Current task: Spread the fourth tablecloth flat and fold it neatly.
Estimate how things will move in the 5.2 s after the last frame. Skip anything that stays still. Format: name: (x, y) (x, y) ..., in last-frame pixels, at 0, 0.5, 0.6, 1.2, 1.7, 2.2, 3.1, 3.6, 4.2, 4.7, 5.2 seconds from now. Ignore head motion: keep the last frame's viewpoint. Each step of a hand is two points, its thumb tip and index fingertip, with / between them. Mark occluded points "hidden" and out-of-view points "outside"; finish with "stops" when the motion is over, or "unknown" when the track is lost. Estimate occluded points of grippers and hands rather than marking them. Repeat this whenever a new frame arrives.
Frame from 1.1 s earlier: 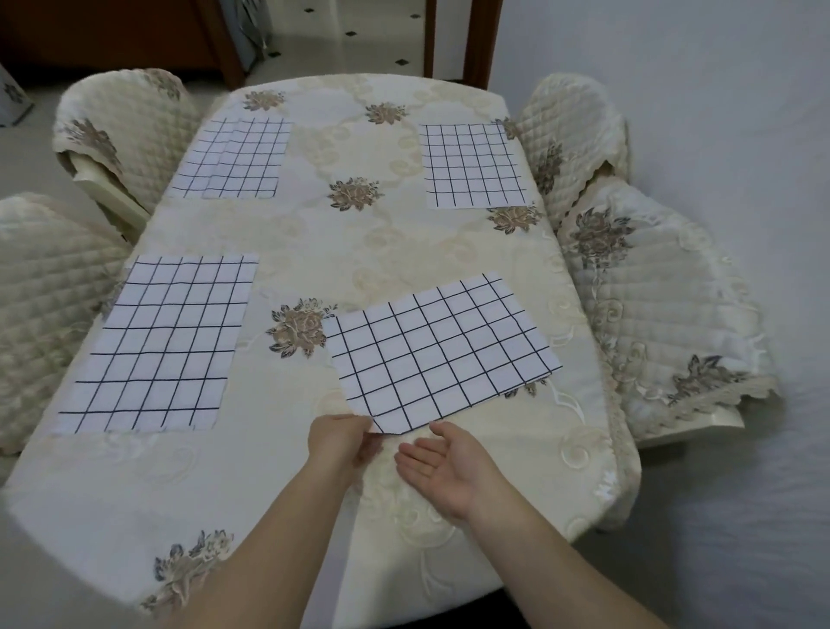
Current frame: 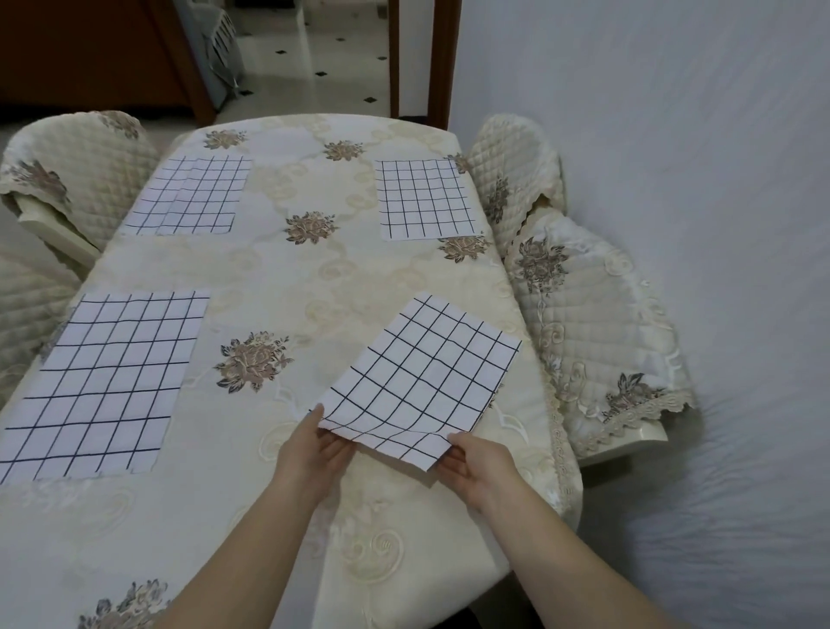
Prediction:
white cloth placemat with black grid: (423, 376) (443, 392) (445, 391) (456, 386) (460, 355) (454, 351) (458, 352) (458, 347) (460, 350) (459, 355) (459, 347)
left hand: (330, 405)/(343, 414) (345, 414)/(355, 426) (355, 411)/(364, 423) (400, 369)/(392, 375) (406, 354)/(397, 361) (400, 349)/(389, 360) (399, 375)/(397, 372) (395, 372)/(398, 373) (397, 383)/(399, 377) (393, 379)/(387, 374) (465, 403)/(456, 371)
right hand: (442, 443)/(438, 441) (495, 450)/(488, 449) (501, 446)/(495, 447) (519, 395)/(516, 395) (524, 351)/(518, 352) (512, 349)/(513, 352) (521, 372)/(521, 370) (516, 366)/(522, 370) (514, 369)/(519, 372) (519, 368)/(521, 374) (472, 394)/(470, 366)

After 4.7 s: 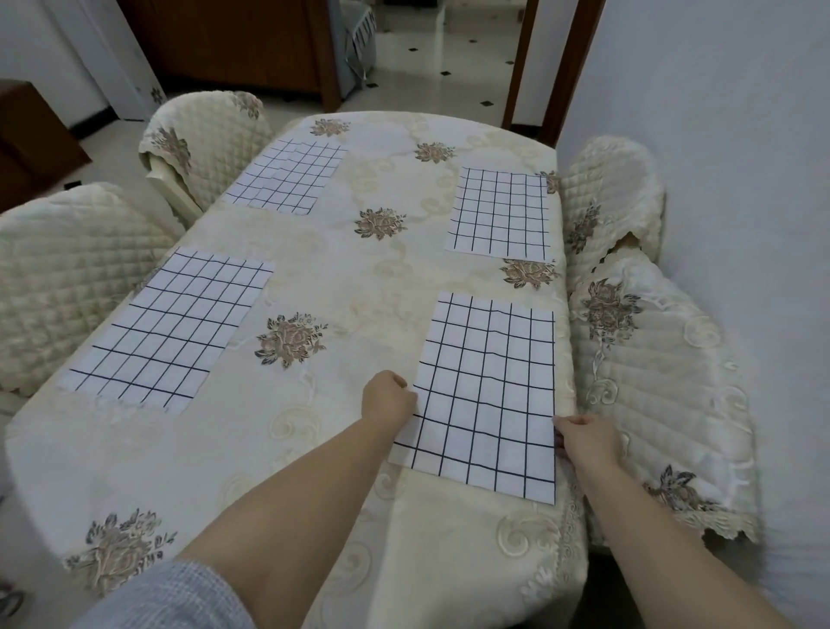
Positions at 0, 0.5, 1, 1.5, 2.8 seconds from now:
left hand: (411, 393)/(407, 387) (478, 440)/(480, 403) (471, 400)/(461, 367) (492, 342)/(489, 320) (437, 450)/(433, 414)
right hand: (551, 419)/(551, 427) (489, 433)/(496, 403) (503, 405)/(528, 379) (500, 337)/(511, 315) (501, 451)/(530, 421)

